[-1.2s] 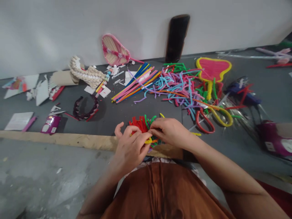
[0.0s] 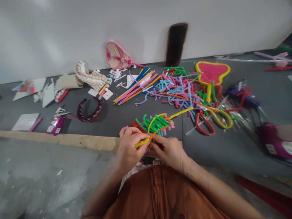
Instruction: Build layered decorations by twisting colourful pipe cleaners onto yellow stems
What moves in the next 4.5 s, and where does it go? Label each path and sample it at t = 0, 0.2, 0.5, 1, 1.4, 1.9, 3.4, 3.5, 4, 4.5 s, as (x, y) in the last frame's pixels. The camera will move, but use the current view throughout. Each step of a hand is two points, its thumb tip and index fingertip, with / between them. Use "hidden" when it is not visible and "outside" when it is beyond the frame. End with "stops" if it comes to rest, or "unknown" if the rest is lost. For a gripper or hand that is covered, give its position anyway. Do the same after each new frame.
red and green pipe cleaner decoration with yellow stem: (153, 126) (152, 127) (149, 128) (147, 129) (145, 129) (145, 128) (151, 128) (151, 129) (151, 129) (147, 130)
yellow pipe cleaner: (152, 122) (152, 121) (153, 124) (153, 138) (150, 138) (154, 131) (159, 133) (154, 140) (159, 146) (152, 135)
left hand: (147, 139)/(150, 138) (148, 140)/(150, 136) (146, 139)/(150, 139) (146, 140)/(149, 141) (146, 141)/(149, 143) (148, 142)/(150, 141) (150, 137)/(152, 139) (150, 137)/(152, 139) (146, 137)/(150, 140) (146, 141)/(151, 145)
right hand: (153, 142)/(149, 140) (153, 143)/(151, 144) (155, 145)/(154, 147) (157, 136)/(157, 138) (153, 132)/(156, 134) (154, 131)/(151, 127) (161, 147)/(155, 148) (160, 146)/(156, 148) (166, 148)/(164, 151) (155, 126)/(157, 129)

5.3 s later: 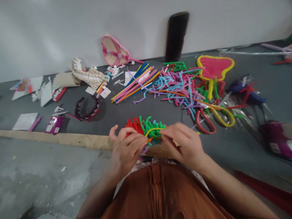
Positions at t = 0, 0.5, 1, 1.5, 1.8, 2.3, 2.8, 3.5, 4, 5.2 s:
yellow pipe cleaner: (153, 130) (158, 128) (152, 145) (152, 143) (151, 140) (150, 145) (155, 127) (154, 130) (156, 142) (153, 142)
left hand: (146, 140)/(149, 140) (145, 141)/(149, 141) (144, 139)/(149, 141) (145, 141)/(150, 144) (145, 141)/(150, 143) (147, 146)/(150, 144) (146, 137)/(148, 135) (146, 141)/(149, 141) (150, 144)/(154, 142) (148, 142)/(150, 145)
right hand: (162, 137)/(155, 134) (153, 151)/(147, 136) (159, 154)/(156, 153) (158, 140)/(157, 141) (155, 134)/(158, 137) (151, 135)/(153, 135) (161, 152)/(151, 138) (154, 154)/(149, 146) (160, 154)/(162, 158) (155, 135)/(158, 137)

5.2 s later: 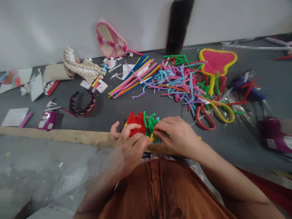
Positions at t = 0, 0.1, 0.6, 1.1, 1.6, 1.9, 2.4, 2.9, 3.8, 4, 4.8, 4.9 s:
red and green pipe cleaner decoration with yellow stem: (146, 124) (145, 124) (142, 124) (140, 124) (140, 123) (144, 123) (147, 122) (146, 124) (140, 123) stops
yellow pipe cleaner: (152, 138) (150, 138) (149, 141) (146, 137) (145, 134) (150, 126) (148, 120) (150, 127) (145, 134) (143, 133) (144, 133) (143, 131)
left hand: (148, 139)/(149, 141) (146, 139)/(148, 142) (142, 139)/(145, 139) (143, 140)/(144, 141) (141, 139)/(146, 137) (142, 136)/(145, 136) (142, 137)/(145, 136) (141, 136)/(145, 138) (140, 137)/(140, 139) (139, 138)/(140, 140) (141, 139)/(142, 138) (140, 138)/(145, 136)
right hand: (155, 131)/(158, 133) (152, 131)/(154, 133) (153, 140)/(155, 143) (148, 132)/(150, 134) (147, 130)/(146, 129) (156, 145)/(149, 140) (148, 148)/(142, 130) (148, 153)/(144, 142) (149, 128)/(150, 129) (144, 126)/(146, 128) (145, 125)/(142, 122) (144, 124)/(141, 123)

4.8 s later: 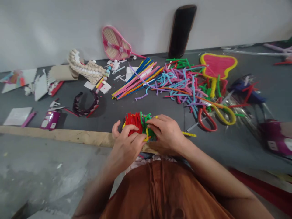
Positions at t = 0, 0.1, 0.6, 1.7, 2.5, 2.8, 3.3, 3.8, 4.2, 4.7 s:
yellow pipe cleaner: (147, 134) (147, 131) (140, 122) (149, 144) (143, 134) (142, 134) (139, 125) (137, 122) (141, 128) (145, 140)
left hand: (145, 139)/(146, 138) (144, 139)/(149, 136) (143, 135)/(148, 135) (140, 136)/(146, 136) (139, 137)/(143, 141) (140, 139)/(144, 140) (138, 137)/(143, 136) (140, 132)/(143, 131) (141, 138)/(147, 138) (139, 137)/(144, 138)
right hand: (149, 125)/(146, 123) (148, 124)/(145, 124) (157, 130)/(151, 126) (147, 154)/(150, 155) (144, 126)/(147, 129) (143, 127)/(146, 130) (147, 127)/(144, 122) (145, 147)/(142, 128) (139, 145)/(138, 145) (146, 150)/(144, 151)

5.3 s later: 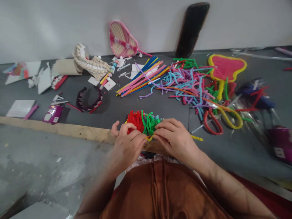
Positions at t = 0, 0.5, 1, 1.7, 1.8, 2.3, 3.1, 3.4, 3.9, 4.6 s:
red and green pipe cleaner decoration with yellow stem: (146, 123) (144, 122) (141, 126) (142, 125) (142, 124) (144, 125) (150, 124) (151, 126) (149, 125) (145, 123)
yellow pipe cleaner: (150, 139) (147, 136) (138, 143) (142, 142) (143, 142) (147, 131) (148, 135) (151, 144) (149, 143) (149, 137)
left hand: (145, 139)/(147, 140) (142, 140)/(145, 141) (137, 145)/(138, 136) (141, 141)/(143, 139) (141, 141)/(144, 141) (142, 140)/(145, 140) (144, 136)/(147, 137) (146, 139)/(149, 140) (145, 138)/(148, 139) (146, 141)/(149, 143)
right hand: (155, 135)/(154, 135) (148, 130)/(151, 133) (147, 137)/(150, 140) (147, 135)/(150, 137) (147, 135)/(150, 137) (154, 141)/(150, 142) (147, 150)/(144, 142) (153, 151)/(152, 147) (156, 146)/(158, 150) (151, 129)/(154, 131)

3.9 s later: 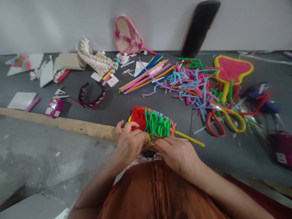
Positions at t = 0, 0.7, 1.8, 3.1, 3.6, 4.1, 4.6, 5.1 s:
red and green pipe cleaner decoration with yellow stem: (151, 123) (147, 121) (157, 121) (148, 120) (148, 119) (152, 120) (155, 123) (154, 124)
yellow pipe cleaner: (151, 142) (151, 135) (151, 134) (153, 135) (152, 129) (152, 124) (150, 136) (153, 141)
left hand: (146, 136)/(149, 138) (147, 139)/(150, 142) (149, 134)/(152, 133) (147, 137)/(151, 140) (149, 136)/(153, 134) (149, 131)/(152, 129) (152, 135)/(153, 135) (152, 137)/(154, 136)
right hand: (158, 144)/(159, 148) (153, 128)/(155, 129) (153, 148)/(149, 132) (156, 131)/(158, 133) (153, 128)/(154, 128) (157, 149)/(150, 134) (156, 139)/(152, 145) (155, 145)/(152, 146)

